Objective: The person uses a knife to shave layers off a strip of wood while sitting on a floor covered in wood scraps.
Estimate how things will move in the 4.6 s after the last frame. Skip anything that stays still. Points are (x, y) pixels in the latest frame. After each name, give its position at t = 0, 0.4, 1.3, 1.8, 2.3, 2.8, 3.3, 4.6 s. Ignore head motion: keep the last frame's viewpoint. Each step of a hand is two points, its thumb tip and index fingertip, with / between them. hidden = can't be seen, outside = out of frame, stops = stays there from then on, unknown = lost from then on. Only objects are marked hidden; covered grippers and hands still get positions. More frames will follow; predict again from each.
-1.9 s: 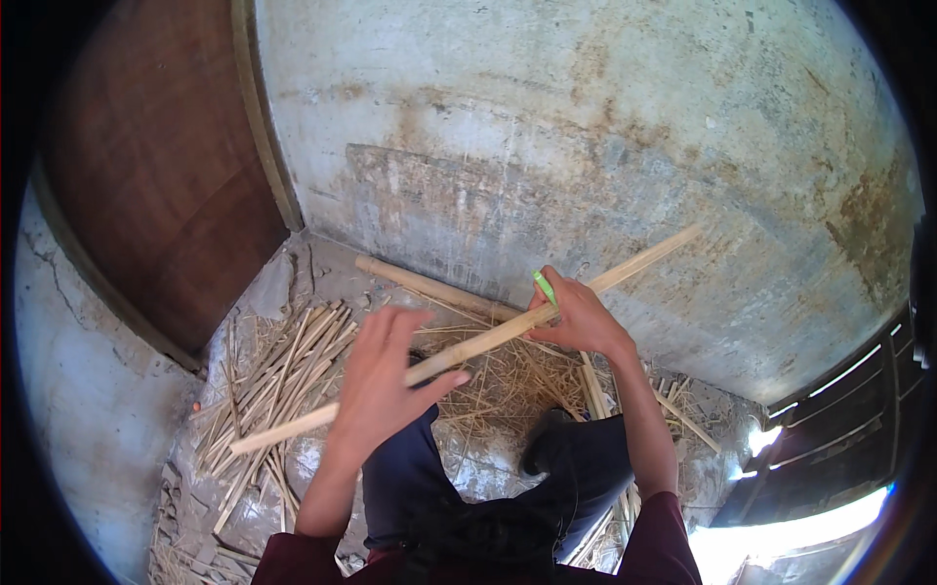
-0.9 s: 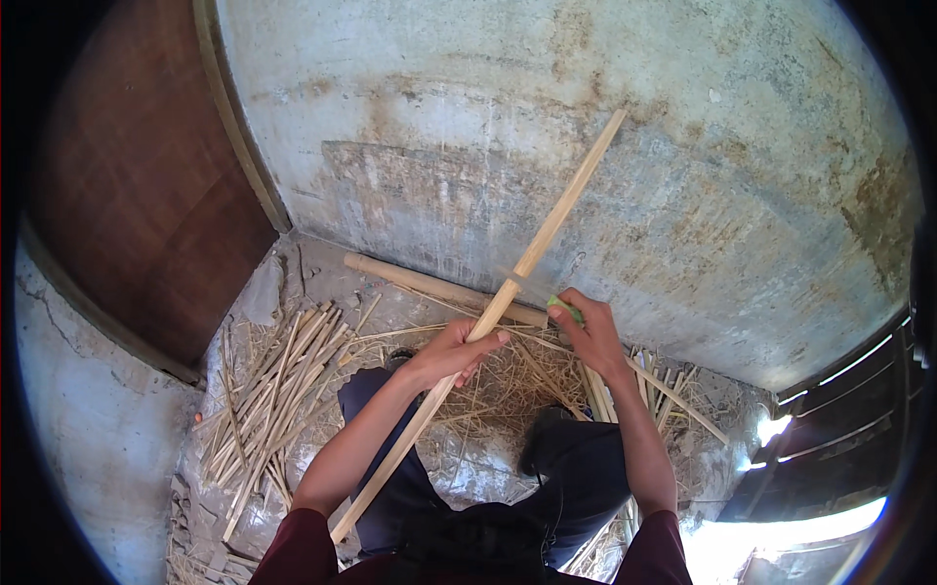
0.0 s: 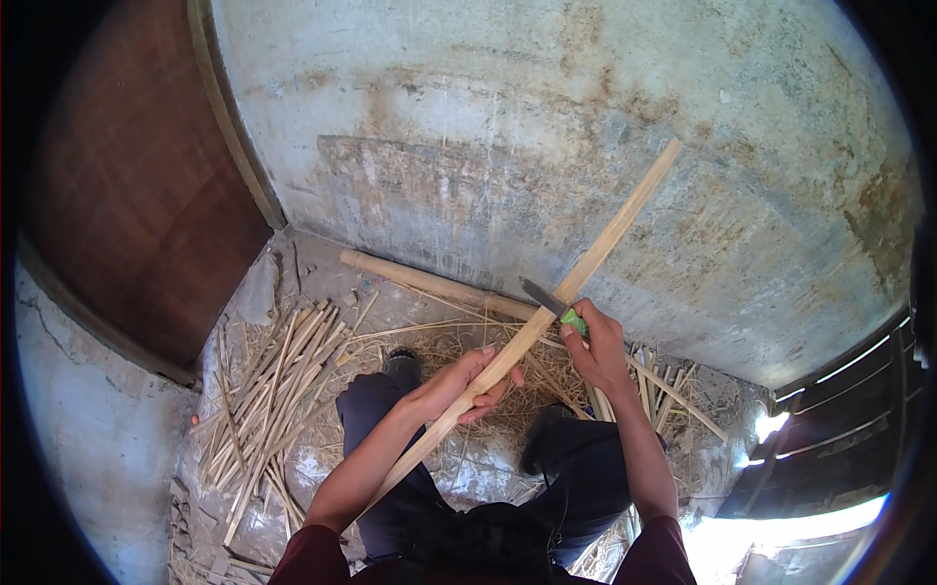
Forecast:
long bamboo strip: (530, 332) (531, 325) (526, 318) (526, 320) (529, 319) (530, 334) (525, 353) (515, 330)
green-handled knife: (556, 307) (590, 306) (519, 347) (516, 347) (520, 346) (572, 302) (623, 272) (502, 352)
left hand: (495, 351)/(515, 385) (494, 357)/(499, 380) (511, 378)/(502, 378) (510, 387)/(504, 374) (505, 392)/(502, 375) (496, 409)/(490, 396) (472, 445)/(460, 434) (490, 390)/(481, 396)
right hand: (570, 324)/(576, 320) (585, 312)/(591, 313) (531, 362)/(540, 344) (538, 356)/(530, 342) (540, 352)/(529, 333) (575, 313)/(568, 302) (622, 277)/(619, 292) (523, 357)/(515, 339)

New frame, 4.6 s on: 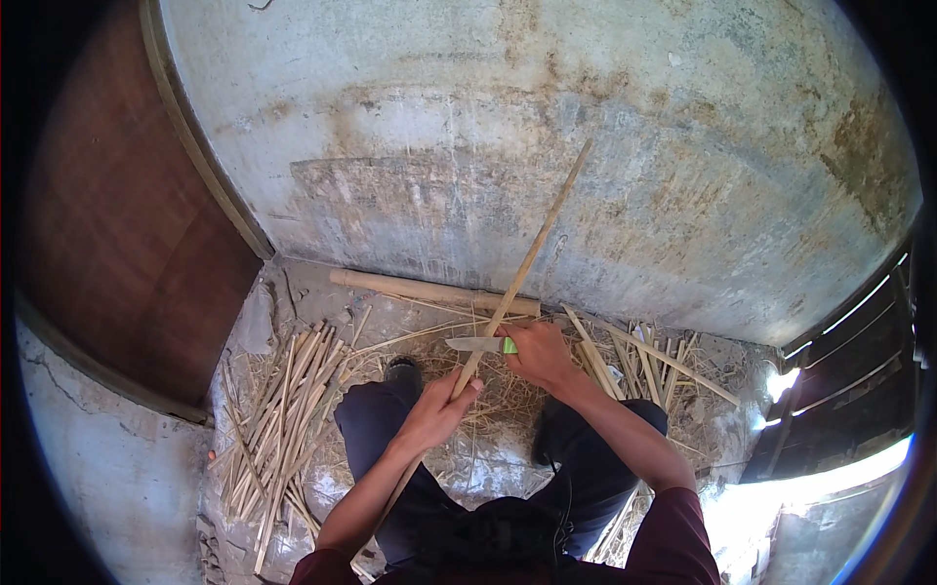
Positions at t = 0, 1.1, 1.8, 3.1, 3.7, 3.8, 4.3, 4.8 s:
long bamboo strip: (495, 322) (499, 310) (494, 345) (457, 346) (467, 329) (465, 330) (476, 329) (480, 327)
green-handled knife: (486, 345) (494, 329) (572, 264) (630, 242) (535, 305) (506, 320) (475, 345) (474, 352)
left hand: (478, 384)/(471, 391) (476, 381)/(466, 389) (458, 429)/(451, 425) (431, 433)/(429, 437) (453, 375)/(452, 398) (453, 375)/(455, 397) (460, 378)/(458, 389) (464, 385)/(452, 383)
right hand: (508, 347)/(498, 331) (519, 314)/(517, 309) (577, 264)/(577, 264) (618, 249)/(612, 272) (536, 308)/(534, 301) (520, 325)/(518, 314) (494, 352)/(489, 335) (488, 358)/(487, 341)

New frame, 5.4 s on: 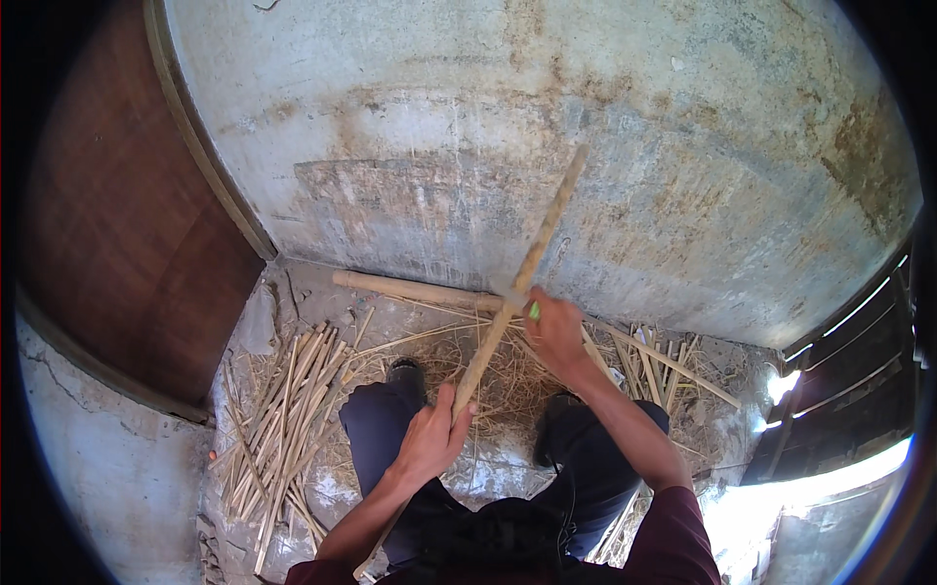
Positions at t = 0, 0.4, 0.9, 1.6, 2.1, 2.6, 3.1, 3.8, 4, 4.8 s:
long bamboo strip: (492, 339) (495, 344) (497, 358) (480, 331) (489, 321) (490, 323) (486, 331) (484, 327) (476, 336) (489, 360)
green-handled knife: (520, 301) (532, 296) (582, 258) (516, 315) (482, 356) (477, 359) (479, 356) (483, 345) (495, 327) (559, 259)
left hand: (471, 406)/(453, 405) (469, 416)/(451, 413) (455, 444)/(439, 440) (440, 399)/(453, 422) (443, 387)/(467, 418) (451, 397)/(461, 406) (454, 399)/(463, 411) (457, 392)/(467, 406) (450, 397)/(461, 411) (432, 456)/(441, 467)
right hand: (521, 314)/(524, 306) (535, 300)/(540, 291) (574, 265)/(576, 265) (525, 320)/(527, 313) (499, 356)/(498, 344) (493, 359)/(494, 344) (500, 350)/(499, 340) (506, 332)/(510, 328) (513, 323)/(517, 317) (567, 272)/(569, 266)

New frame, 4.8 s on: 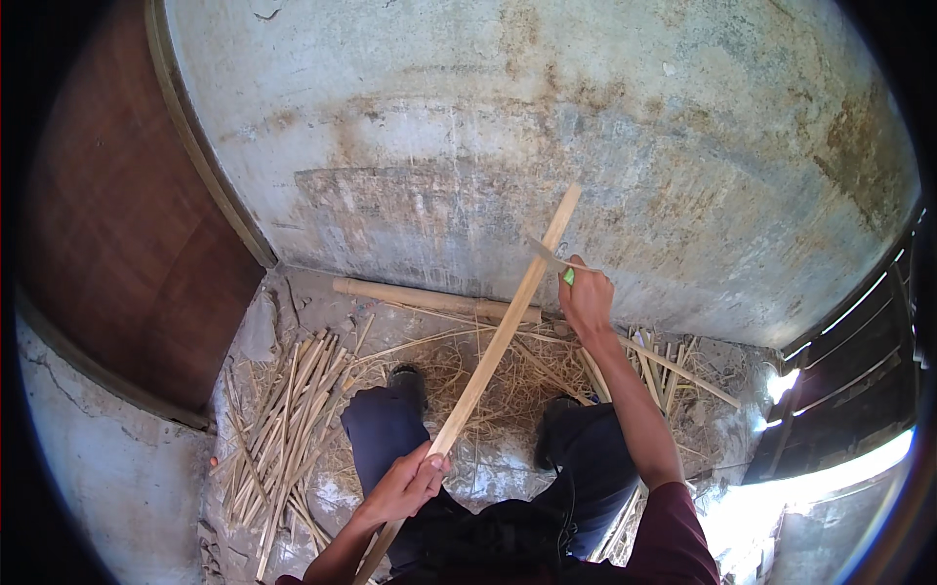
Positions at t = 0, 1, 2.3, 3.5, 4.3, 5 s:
long bamboo strip: (489, 363) (475, 387) (472, 321) (488, 319) (494, 330) (502, 359)
green-handled knife: (556, 263) (601, 247) (474, 357) (475, 368) (527, 296) (580, 259)
left hand: (435, 457)/(443, 468) (420, 482)/(427, 491) (439, 403)/(431, 422) (460, 402)/(451, 411) (462, 414)/(452, 420) (453, 456)/(441, 458)
right hand: (564, 275)/(567, 270) (598, 259)/(604, 266) (488, 367)/(490, 353) (489, 365)/(482, 348) (527, 311)/(524, 307) (579, 263)/(576, 254)

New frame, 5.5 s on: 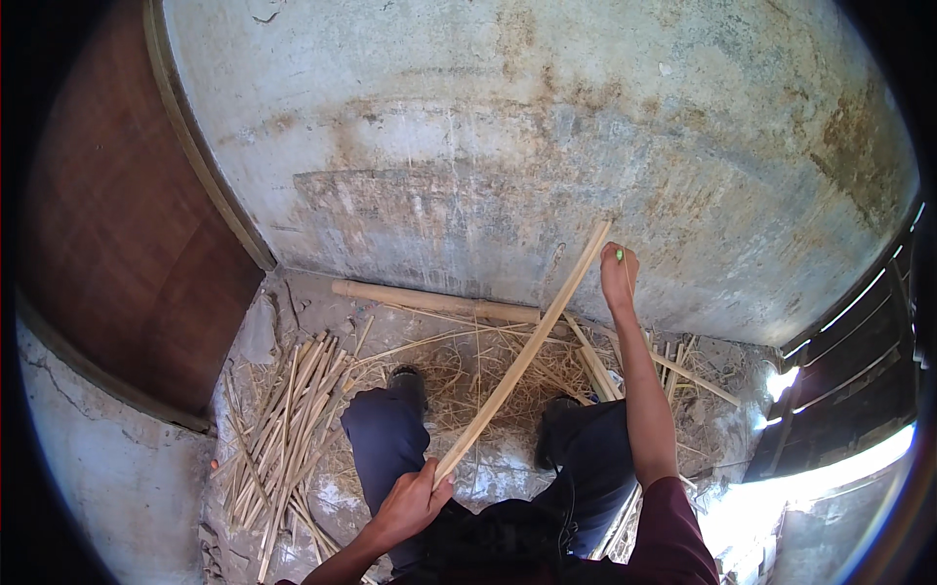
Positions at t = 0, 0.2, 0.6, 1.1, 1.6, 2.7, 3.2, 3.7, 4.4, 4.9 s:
long bamboo strip: (507, 385) (482, 382) (460, 348) (492, 329) (498, 328) (503, 341) (492, 313) (497, 314) (501, 310) (503, 307)
green-handled knife: (616, 250) (600, 306) (551, 294) (485, 375) (485, 382) (543, 303) (486, 357) (481, 365) (486, 358) (490, 351)
left hand: (450, 479)/(440, 472) (442, 470)/(432, 466) (434, 431)/(422, 438) (463, 412)/(453, 410) (469, 415)/(465, 400) (467, 430)/(453, 429) (467, 399)/(447, 394) (472, 400)/(454, 392) (474, 400)/(456, 388) (478, 395)/(462, 390)
right hand: (609, 248)/(603, 259) (603, 266)/(605, 273) (541, 292)/(541, 297) (493, 364)/(486, 355) (491, 371)/(483, 359) (537, 300)/(537, 298) (497, 349)/(496, 340) (497, 353)/(494, 343) (497, 349)/(497, 332) (501, 344)/(502, 325)

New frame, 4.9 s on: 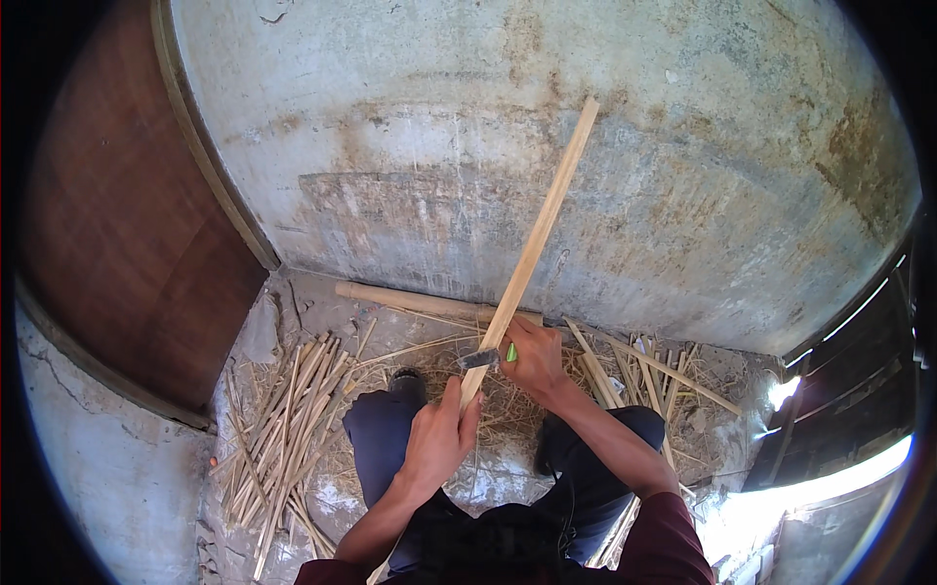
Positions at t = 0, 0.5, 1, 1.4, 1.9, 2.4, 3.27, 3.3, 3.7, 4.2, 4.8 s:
long bamboo strip: (504, 313) (503, 313) (520, 349) (504, 354) (504, 348) (505, 354) (504, 375) (505, 378) (492, 391) (464, 390) (477, 362)
green-handled knife: (490, 357) (493, 349) (579, 268) (559, 289) (543, 307) (557, 291) (595, 255) (599, 253) (598, 252) (595, 274) (552, 296)
left hand: (478, 401)/(462, 396) (479, 399)/(462, 395) (480, 437)/(465, 433) (468, 441)/(452, 434) (463, 432)/(449, 435) (458, 443)/(444, 447) (451, 466)/(439, 466) (450, 469)/(438, 469) (441, 482)/(430, 480) (419, 473)/(410, 474) (434, 434)/(430, 441)
right hand: (501, 350)/(503, 332) (513, 331)/(509, 323) (584, 273)/(582, 260) (564, 286)/(559, 278) (549, 300)/(547, 295) (561, 291)/(560, 287) (596, 266)/(591, 260) (600, 264)/(595, 258) (606, 258)/(603, 256) (600, 299)/(598, 308) (556, 297)/(550, 295)

